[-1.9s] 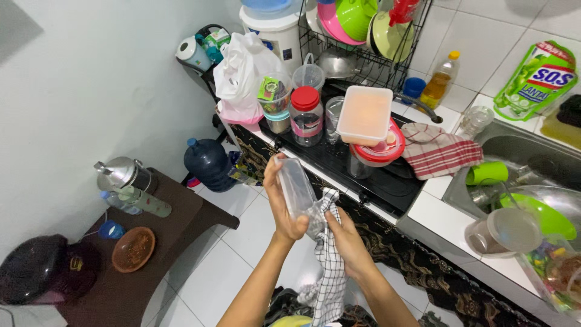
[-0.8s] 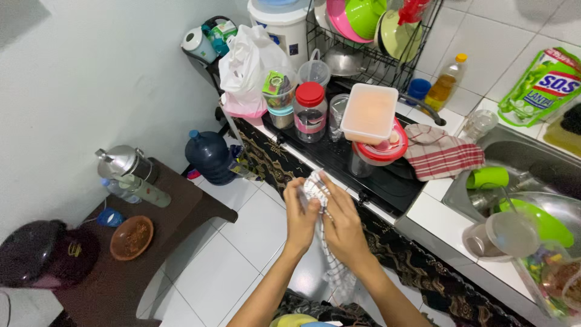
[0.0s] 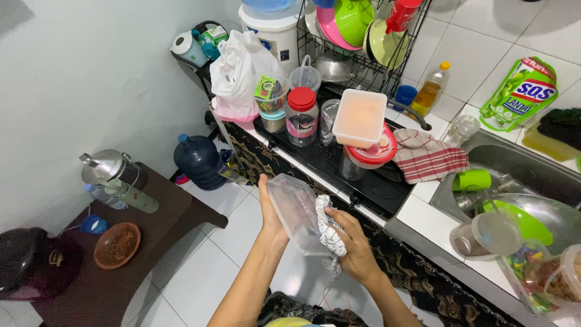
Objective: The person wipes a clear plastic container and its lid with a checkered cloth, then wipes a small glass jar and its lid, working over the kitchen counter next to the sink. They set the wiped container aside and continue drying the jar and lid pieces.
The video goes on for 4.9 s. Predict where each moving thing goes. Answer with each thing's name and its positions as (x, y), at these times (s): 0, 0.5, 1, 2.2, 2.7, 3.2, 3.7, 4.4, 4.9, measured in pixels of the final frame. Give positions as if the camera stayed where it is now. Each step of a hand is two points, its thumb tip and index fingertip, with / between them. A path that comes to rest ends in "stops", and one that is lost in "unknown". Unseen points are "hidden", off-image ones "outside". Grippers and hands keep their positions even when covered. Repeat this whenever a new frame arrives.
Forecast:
clear rectangular plastic container: (298, 214) (294, 216) (316, 237) (316, 245) (327, 218) (291, 193) (281, 180) (284, 175) (245, 174)
black and white checkered cloth: (330, 229) (312, 236) (336, 203) (330, 199) (347, 194) (311, 244) (316, 241) (292, 199) (256, 184)
left hand: (261, 179)/(292, 185) (264, 186)/(300, 186) (298, 188)/(327, 179) (322, 215)/(329, 183) (328, 227)/(327, 163) (292, 197)/(289, 148) (289, 181)/(269, 147) (276, 170)/(274, 160) (231, 164)/(239, 158)
right hand: (326, 243)/(322, 223) (321, 246)/(307, 235) (341, 216)/(341, 181) (336, 220)/(327, 204) (339, 206)/(340, 187) (318, 206)/(313, 196) (318, 210)/(312, 200) (300, 211)/(295, 185) (265, 207)/(253, 186)

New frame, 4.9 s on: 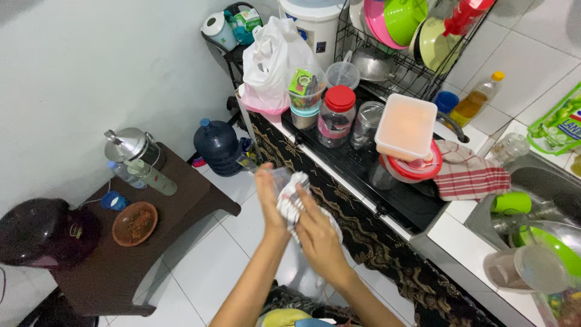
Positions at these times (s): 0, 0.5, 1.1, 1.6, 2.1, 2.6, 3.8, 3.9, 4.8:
clear rectangular plastic container: (281, 186) (233, 201) (207, 204) (216, 200) (261, 145) (340, 118) (300, 106) (291, 106) (207, 90)
black and white checkered cloth: (293, 200) (262, 204) (237, 190) (269, 177) (384, 109) (415, 147) (412, 126) (412, 126) hidden
left hand: (266, 174)/(273, 167) (208, 167)/(241, 164) (209, 167)/(236, 154) (210, 191)/(247, 154) (267, 130)/(278, 112) (343, 95)/(341, 88) (267, 105)/(277, 115) (268, 106)/(270, 116) (199, 102)/(206, 99)
right hand: (300, 224)/(289, 201) (270, 220)/(254, 208) (230, 201)/(238, 167) (271, 177)/(264, 165) (389, 86)/(402, 81) (387, 119)/(403, 100) (319, 117)/(317, 105) (308, 116)/(308, 103) (228, 77)/(230, 83)

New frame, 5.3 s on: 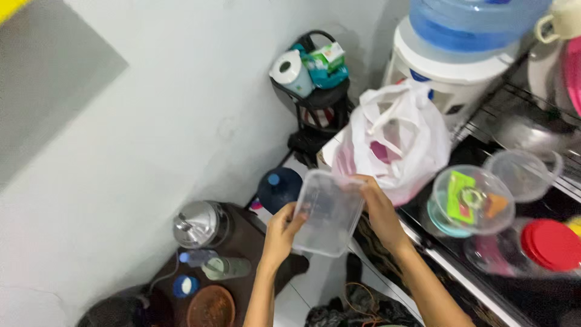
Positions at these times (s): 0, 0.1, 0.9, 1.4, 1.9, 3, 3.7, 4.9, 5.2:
clear rectangular plastic container: (327, 213) (326, 211) (355, 140) (372, 99) (372, 99) (342, 129) (353, 102) hidden hidden
white plastic bag: (392, 141) (392, 141) (388, 139) (383, 141) (385, 142) (369, 140) (365, 124) (479, 182) (479, 182)
left hand: (305, 216)/(307, 210) (304, 214)/(304, 203) (348, 138)/(333, 127) (355, 151)/(380, 133) (329, 134)/(335, 130) (318, 103)/(324, 96) (319, 108)/(334, 88) outside outside
right hand: (361, 187)/(348, 176) (347, 185)/(339, 176) (424, 130)/(446, 116) (410, 126)/(433, 120) (429, 137)/(455, 135) (344, 147)/(364, 126) (362, 121)/(368, 127) outside outside

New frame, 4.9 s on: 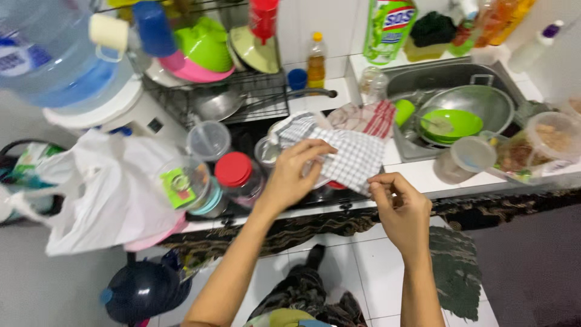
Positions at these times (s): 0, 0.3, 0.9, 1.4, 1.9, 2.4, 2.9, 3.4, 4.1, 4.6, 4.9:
black and white checkered cloth: (340, 154) (340, 154) (340, 154) (340, 154) (340, 154) (340, 154) (340, 154) (340, 154) (340, 154) (326, 162) (312, 160)
small clear glass jar: (372, 88) (372, 88) (372, 88) (360, 76) (429, 70) (426, 141) (402, 159) (387, 167) stops
small clear jar lid: hidden hidden hidden hidden hidden hidden (403, 158) (393, 161) (380, 188) (309, 249) (288, 287)
left hand: (320, 161)/(332, 152) (307, 123)/(316, 111) (314, 97)/(316, 85) (327, 90)/(322, 77) (446, 91)/(432, 68) (433, 151)/(418, 132) (413, 164)/(400, 149) (399, 166)/(383, 156) (375, 191)/(373, 179) (305, 261)/(293, 240) (285, 306)/(271, 279)
right hand: (373, 180)/(372, 177) (392, 158)/(389, 153) (368, 95)/(381, 76) (350, 94)/(356, 74) (412, 90)/(406, 70) (416, 158)/(408, 135) (406, 170)/(400, 151) (403, 173)/(397, 155) (411, 172)/(401, 139) (354, 167)/(346, 136) (328, 167)/(327, 140)

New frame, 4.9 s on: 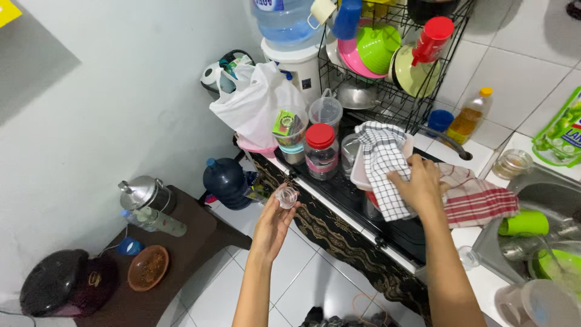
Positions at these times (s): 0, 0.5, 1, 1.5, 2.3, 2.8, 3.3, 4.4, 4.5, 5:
black and white checkered cloth: (386, 168) (392, 168) (400, 162) (319, 213) (349, 244) (310, 231) (318, 243) (327, 218) (330, 227) (332, 228)
small clear jar lid: (287, 196) (291, 190) (301, 192) (299, 199) (301, 204) (306, 212) (311, 211) (310, 209) (312, 210) (320, 199)
left hand: (276, 198)/(285, 185) (281, 190)/(292, 178) (294, 195)/(301, 181) (296, 209)/(297, 185) (298, 213)/(300, 192) (304, 221)/(306, 197) (308, 227)/(305, 195) (303, 208)/(320, 205) (303, 208)/(319, 210) (316, 212)/(315, 182)
right hand: (387, 176)/(409, 162) (396, 163)/(412, 155) (400, 168)/(423, 159) (311, 224)/(329, 192) (336, 215)/(348, 216) (320, 220)/(319, 209) (318, 230)/(315, 215) (336, 225)/(315, 207) (338, 225)/(314, 210) (332, 219)/(322, 207)

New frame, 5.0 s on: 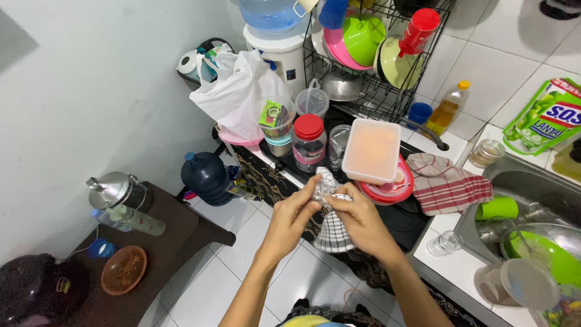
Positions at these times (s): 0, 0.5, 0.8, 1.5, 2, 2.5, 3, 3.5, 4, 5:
black and white checkered cloth: (333, 220) (333, 222) (332, 221) (344, 226) (341, 208) (351, 215) (338, 238) (341, 231) (347, 236) (337, 240)
small clear jar lid: (322, 191) (327, 192) (328, 193) (321, 187) (323, 194) (326, 195) (325, 200) (326, 212) (335, 216) (321, 196)
left hand: (319, 203)/(317, 174) (325, 207)/(325, 175) (326, 206)/(322, 174) (318, 202)/(314, 174) (327, 210)/(316, 180) (322, 205)/(324, 183) (317, 208)/(324, 186) (313, 210)/(332, 204) (321, 216)/(340, 210) (329, 211)/(311, 184)
right hand: (334, 210)/(324, 199) (339, 208)/(331, 199) (342, 211)/(334, 195) (350, 212)/(339, 192) (341, 232)/(334, 200) (349, 241)/(341, 214) (346, 232)/(342, 216) (330, 233)/(336, 195) (332, 236)/(346, 206) (339, 217)/(339, 213)

